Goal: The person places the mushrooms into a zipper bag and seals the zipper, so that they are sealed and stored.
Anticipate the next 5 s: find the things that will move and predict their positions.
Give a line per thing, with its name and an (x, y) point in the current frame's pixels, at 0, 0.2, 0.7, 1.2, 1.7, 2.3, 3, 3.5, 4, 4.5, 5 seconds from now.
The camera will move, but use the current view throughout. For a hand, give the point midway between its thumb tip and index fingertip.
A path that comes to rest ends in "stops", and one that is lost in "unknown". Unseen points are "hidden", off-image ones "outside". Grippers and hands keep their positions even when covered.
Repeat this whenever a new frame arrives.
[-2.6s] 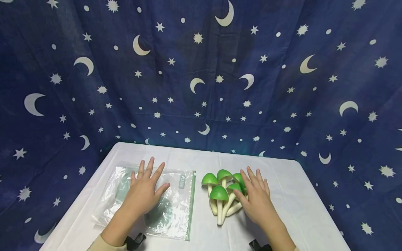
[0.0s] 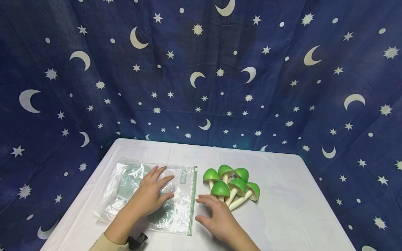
right hand: (197, 210) (195, 212) (194, 215) (193, 216) (192, 218) (189, 216) stops

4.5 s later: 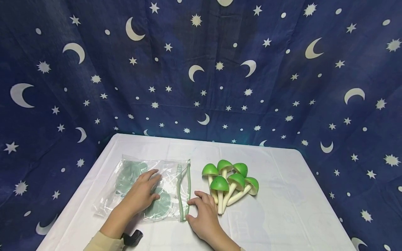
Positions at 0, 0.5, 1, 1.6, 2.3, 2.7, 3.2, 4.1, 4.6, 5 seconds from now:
left hand: (161, 187) (161, 184) (164, 182) (163, 185) (170, 190) (169, 191) (167, 189) (170, 184) (172, 184) (175, 183)

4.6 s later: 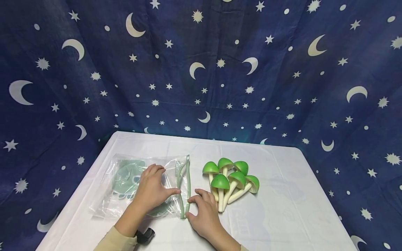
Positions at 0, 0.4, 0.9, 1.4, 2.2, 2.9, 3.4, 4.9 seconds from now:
right hand: (188, 209) (188, 209) (187, 196) (187, 192) (186, 191) (187, 188) (187, 188) (186, 182)

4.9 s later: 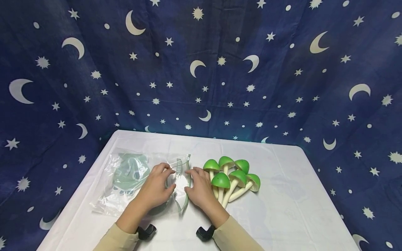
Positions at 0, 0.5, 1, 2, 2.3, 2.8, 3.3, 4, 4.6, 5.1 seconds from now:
left hand: (175, 179) (173, 185) (171, 189) (172, 183) (172, 180) (174, 179) (176, 181) (175, 180) (179, 179) (179, 180)

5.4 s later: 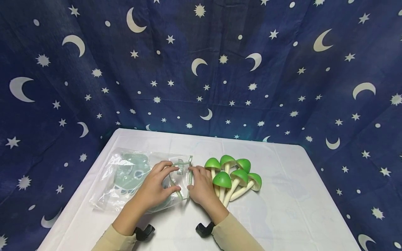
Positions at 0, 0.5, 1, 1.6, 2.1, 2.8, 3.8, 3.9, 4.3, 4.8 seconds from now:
right hand: (189, 177) (189, 177) (189, 177) (189, 177) (189, 176) (194, 176) (212, 175) (214, 174) (225, 176) (230, 178)

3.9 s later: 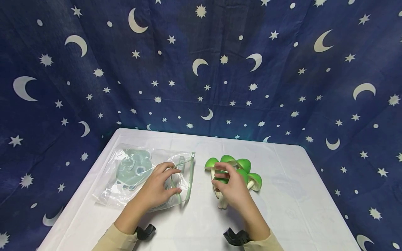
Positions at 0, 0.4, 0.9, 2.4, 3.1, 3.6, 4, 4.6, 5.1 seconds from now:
green-capped toy mushroom: (222, 188) (222, 188) (222, 188) (222, 188) (222, 188) (222, 187) (219, 187) (213, 185) (207, 183)
right hand: (215, 174) (225, 175) (231, 178) (226, 179) (226, 179) (227, 178) (224, 178) (218, 177) (212, 175)

